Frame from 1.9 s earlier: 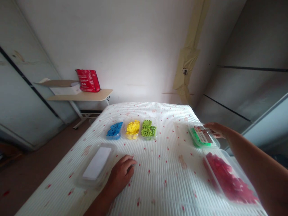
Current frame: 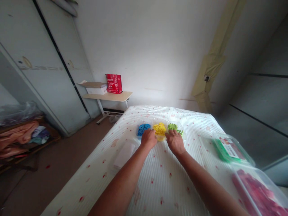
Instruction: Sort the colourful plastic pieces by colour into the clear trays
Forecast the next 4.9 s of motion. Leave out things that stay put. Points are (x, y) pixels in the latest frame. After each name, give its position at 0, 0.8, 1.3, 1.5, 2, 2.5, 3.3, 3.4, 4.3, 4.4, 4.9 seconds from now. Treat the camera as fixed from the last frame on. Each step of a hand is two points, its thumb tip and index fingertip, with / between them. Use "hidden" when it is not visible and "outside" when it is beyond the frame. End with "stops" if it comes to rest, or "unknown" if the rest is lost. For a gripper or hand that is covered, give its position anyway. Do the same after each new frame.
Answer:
clear tray of blue pieces: (144, 129) (148, 133) (152, 159) (157, 170) (160, 175) stops
clear tray of lime green pieces: (175, 130) (180, 131) stops
clear lid with red and white label: (125, 154) (125, 154) (125, 154) (125, 154) (125, 154) (125, 155) (125, 151) (127, 151) (161, 172) (161, 172) (160, 168)
left hand: (154, 136)/(155, 133) (152, 141)/(153, 143) (153, 178)/(158, 183) (160, 196)/(165, 203) (134, 166)/(129, 150) (130, 164)/(126, 151) (128, 161)/(125, 149) (130, 161)/(127, 149) (149, 166)/(150, 170) (147, 165)/(147, 169) (145, 161)/(147, 156)
right hand: (168, 136)/(167, 137) (174, 139)/(171, 136) (174, 139)/(171, 135) (175, 144)/(170, 139) (186, 158)/(181, 154) (184, 158)/(180, 154) (184, 159)/(180, 155) (183, 158)/(180, 155) (173, 149)/(169, 144) (173, 151)/(170, 146) (171, 151)/(169, 152)

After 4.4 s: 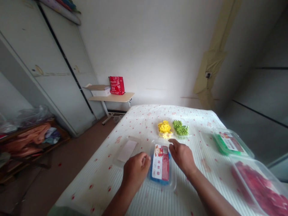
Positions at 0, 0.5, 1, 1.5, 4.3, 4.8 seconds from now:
clear tray of blue pieces: (160, 168) (160, 168) (160, 167) (160, 167) hidden (214, 123)
clear lid with red and white label: (161, 163) (160, 161) (160, 161) (160, 161) hidden (215, 120)
left hand: (148, 157)/(148, 161) (146, 154)/(148, 150) (155, 142)/(155, 147) (155, 143)/(155, 147) (154, 145)/(154, 149) (154, 146)/(155, 150)
right hand: (172, 145)/(169, 141) (171, 145)/(169, 147) (170, 143)/(174, 150) (170, 143)/(173, 152) unknown

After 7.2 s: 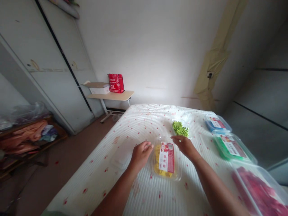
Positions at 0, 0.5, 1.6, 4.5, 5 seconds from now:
clear tray of yellow pieces: (164, 161) (164, 161) (165, 161) (197, 124) (197, 124)
clear tray of lime green pieces: (180, 129) (180, 129) (180, 129) (180, 130) (156, 144)
clear lid with red and white label: (166, 158) (165, 157) (165, 158) (198, 121) (198, 121)
left hand: (152, 145)/(152, 144) (157, 138)/(155, 143) (155, 140)/(155, 143) (141, 146)/(139, 140) (130, 157)/(130, 146)
right hand: (174, 139)/(170, 139) (171, 138)/(171, 142) (171, 140)/(174, 145) (179, 123)/(180, 121) (166, 134)/(165, 132)

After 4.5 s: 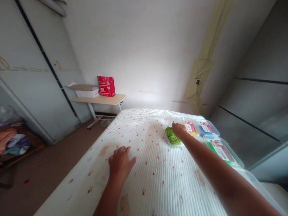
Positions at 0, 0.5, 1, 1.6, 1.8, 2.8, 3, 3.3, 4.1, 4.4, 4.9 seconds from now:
clear tray of lime green pieces: (173, 136) (150, 153) (143, 180) (143, 180) (143, 180) (143, 180) (144, 179) (143, 180) (143, 181) (144, 181) (174, 170)
clear lid with red and white label: (112, 165) (111, 166) (102, 165) (134, 165) (144, 172) (142, 175) (143, 174) (143, 175) (144, 175) (144, 175) (174, 165)
left hand: (133, 157)/(131, 150) (120, 171)/(121, 157) (105, 160)/(110, 156) (123, 152)/(123, 151) (132, 160)/(131, 164) (138, 149)/(133, 156) (138, 150)/(135, 156) (138, 150)/(135, 156) (138, 151)/(134, 157) (136, 165)/(136, 162) (165, 162)/(163, 159)
right hand: (172, 128)/(173, 127) (160, 142)/(158, 139) (157, 155)/(153, 151) (153, 146)/(150, 139) (154, 150)/(151, 144) (154, 150)/(157, 158) (154, 150)/(157, 158) (153, 150)/(157, 158) (153, 151)/(156, 158) (154, 156)/(155, 152) (246, 174)/(238, 165)

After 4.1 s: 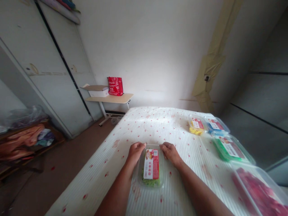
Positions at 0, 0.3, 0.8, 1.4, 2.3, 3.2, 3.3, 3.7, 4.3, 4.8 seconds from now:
clear tray of lime green pieces: (152, 169) (152, 169) (180, 162) (207, 148) (206, 148) (206, 148) (206, 148) (205, 147) (171, 149) (161, 147)
clear lid with red and white label: (152, 164) (152, 164) (180, 157) (207, 145) (206, 145) (206, 145) (206, 145) (205, 144) (171, 145) (161, 144)
left hand: (146, 144)/(143, 149) (144, 156)/(144, 153) (171, 155)/(170, 153) (197, 143)/(195, 144) (169, 150)/(170, 152) (167, 147)/(166, 149) (167, 147)/(167, 149) (168, 147)/(168, 150) (162, 144)/(160, 147) (153, 141)/(152, 144)
right hand: (160, 144)/(163, 151) (161, 149)/(162, 146) (251, 165)/(245, 159) outside/(280, 176) (188, 181)/(189, 186) (204, 171)/(196, 161) (208, 166)/(201, 154) (207, 162)/(201, 150) (172, 163)/(165, 151) (174, 159)/(171, 148)

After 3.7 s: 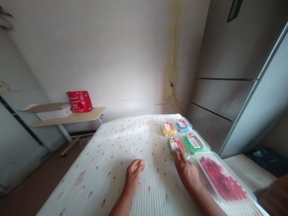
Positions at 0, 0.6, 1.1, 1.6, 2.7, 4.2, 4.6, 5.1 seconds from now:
clear tray of yellow pieces: (169, 128) (169, 128) (169, 128) (169, 128) (169, 128) (166, 127) (158, 130) (121, 141)
clear tray of lime green pieces: (176, 148) (147, 161) (137, 163) (138, 163) (136, 164) hidden (99, 151) (99, 149)
clear lid with red and white label: (169, 125) (169, 125) (169, 125) (169, 125) (169, 125) (167, 124) (158, 127) (121, 138)
clear lid with red and white label: (176, 145) (147, 157) (137, 159) (138, 160) (136, 161) hidden (99, 147) (99, 146)
left hand: (143, 161)/(144, 163) (137, 160)/(136, 163) (127, 160)/(127, 163) (127, 159)/(128, 161) (127, 164)/(127, 157) unknown
right hand: (180, 162)/(174, 152) (150, 177)/(142, 166) (150, 173)/(147, 160) (148, 175)/(145, 170) (145, 176)/(142, 171) (160, 130)/(166, 125) (154, 135)/(156, 130) (115, 149)/(119, 141)

